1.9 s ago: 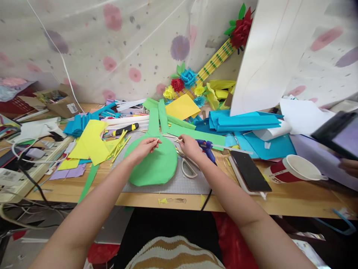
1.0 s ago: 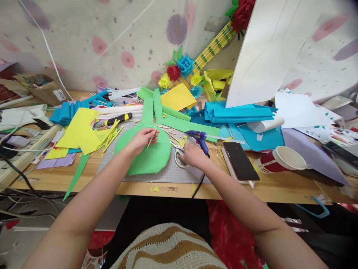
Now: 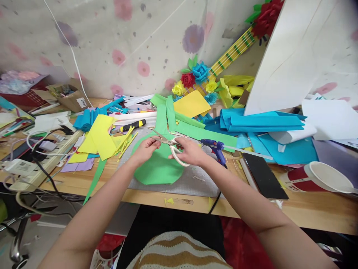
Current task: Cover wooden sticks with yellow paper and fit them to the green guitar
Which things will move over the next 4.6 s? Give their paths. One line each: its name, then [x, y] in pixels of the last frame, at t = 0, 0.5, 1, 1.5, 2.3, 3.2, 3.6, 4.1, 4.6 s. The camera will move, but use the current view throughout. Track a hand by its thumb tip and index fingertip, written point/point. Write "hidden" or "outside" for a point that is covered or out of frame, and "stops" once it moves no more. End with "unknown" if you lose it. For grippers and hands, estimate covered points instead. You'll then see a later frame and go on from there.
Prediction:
white-handled scissors: [172, 145] [175, 146] [190, 144] [194, 157] [199, 152] stops
thin wooden stick: [158, 140] [160, 142] [162, 138] [164, 130] [160, 134] stops
left hand: [162, 142]/[162, 143] [163, 142]/[165, 144] [163, 140]/[167, 140] [164, 135]/[167, 130] [146, 123]/[146, 122] [152, 134]/[151, 134] [149, 133]/[150, 131] [149, 134]/[150, 133] [151, 134]/[151, 134]
right hand: [170, 155]/[176, 148] [172, 154]/[178, 150] [189, 148]/[194, 149] [194, 160]/[195, 154] [171, 135]/[170, 136] stops

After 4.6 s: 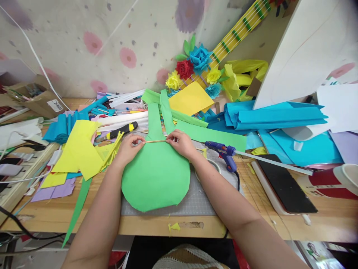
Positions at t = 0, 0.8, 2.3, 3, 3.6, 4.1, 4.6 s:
green paper guitar: [156, 172] [156, 172] [156, 172] [156, 172] [155, 198] [161, 209] [161, 209]
thin wooden stick: [156, 141] [155, 141] [144, 153] [125, 149] [143, 146] [134, 163] [137, 157]
thin wooden stick: hidden hidden hidden hidden [177, 144] [164, 155] [164, 154]
left hand: [144, 142]/[145, 141] [140, 139]/[141, 137] [150, 147]/[146, 145] [133, 143]/[131, 144] [148, 147]/[146, 149] [143, 157]/[139, 158] [142, 152]/[140, 141]
right hand: [168, 140]/[167, 141] [167, 140]/[167, 141] [189, 153]/[187, 144] [187, 149]/[187, 145] [180, 150]/[178, 152] [172, 156]/[172, 155] [171, 154]/[173, 155]

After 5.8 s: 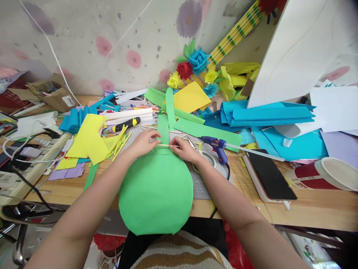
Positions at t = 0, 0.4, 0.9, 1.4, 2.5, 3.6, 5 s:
white-handled scissors: [202, 155] [202, 155] [202, 155] [201, 157] [181, 156] [172, 149] [172, 151]
thin wooden stick: [163, 146] [170, 145] [173, 140] [166, 133] [158, 126] [162, 127] [162, 130]
left hand: [159, 141]/[160, 138] [169, 146]/[169, 146] [164, 143]/[163, 143] [161, 139]/[160, 139] [156, 134]/[154, 135] [157, 135]/[155, 136] [159, 140]/[157, 139]
right hand: [171, 147]/[171, 147] [172, 146]/[172, 146] [180, 143]/[182, 139] [198, 157]/[203, 154] [170, 149]/[178, 144] [167, 145]/[172, 146] [167, 146]/[173, 147]

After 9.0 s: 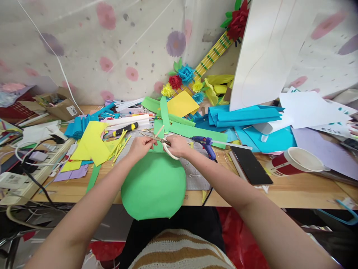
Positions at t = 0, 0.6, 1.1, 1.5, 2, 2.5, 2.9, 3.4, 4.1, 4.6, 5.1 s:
white-handled scissors: [164, 142] [164, 142] [166, 142] [177, 140] [182, 150] [184, 156] stops
thin wooden stick: [158, 132] [159, 133] [160, 131] [157, 131] [162, 135] [165, 144] [163, 146] [162, 147] [153, 137] [144, 138] [163, 147]
short wooden stick piece: hidden hidden hidden hidden hidden hidden hidden hidden [162, 137] [169, 143] [166, 147]
left hand: [155, 141]/[156, 144] [154, 141]/[156, 144] [156, 140]/[157, 144] [158, 138]/[159, 142] [158, 140]/[158, 144] [167, 146]/[162, 150] [167, 149]/[158, 155] [168, 151]/[155, 155] [153, 137]/[154, 141] [145, 134]/[144, 134] [167, 142]/[162, 141]
right hand: [163, 145]/[167, 146] [164, 146]/[168, 147] [166, 147]/[169, 148] [174, 146]/[180, 147] [179, 147]/[185, 144] [160, 130]/[169, 142] [157, 141]/[171, 145] [158, 143]/[172, 147] [161, 137]/[163, 143] [166, 139]/[167, 139] [163, 139]/[167, 138]

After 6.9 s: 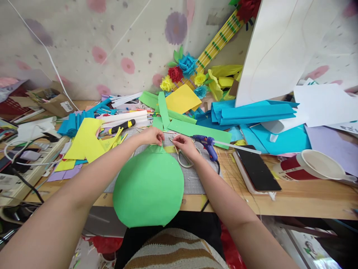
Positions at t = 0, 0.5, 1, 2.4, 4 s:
white-handled scissors: [183, 155] [183, 155] [183, 150] [162, 146] [170, 144]
thin wooden stick: [162, 147] [161, 147] [153, 139] hidden [157, 141]
left hand: [161, 146]/[163, 142] [159, 146]/[160, 145] [155, 139]/[154, 139] unknown
right hand: [172, 141]/[173, 142] [172, 141]/[173, 142] [183, 155]/[188, 147] [156, 158]/[164, 148] [166, 149]/[172, 148]

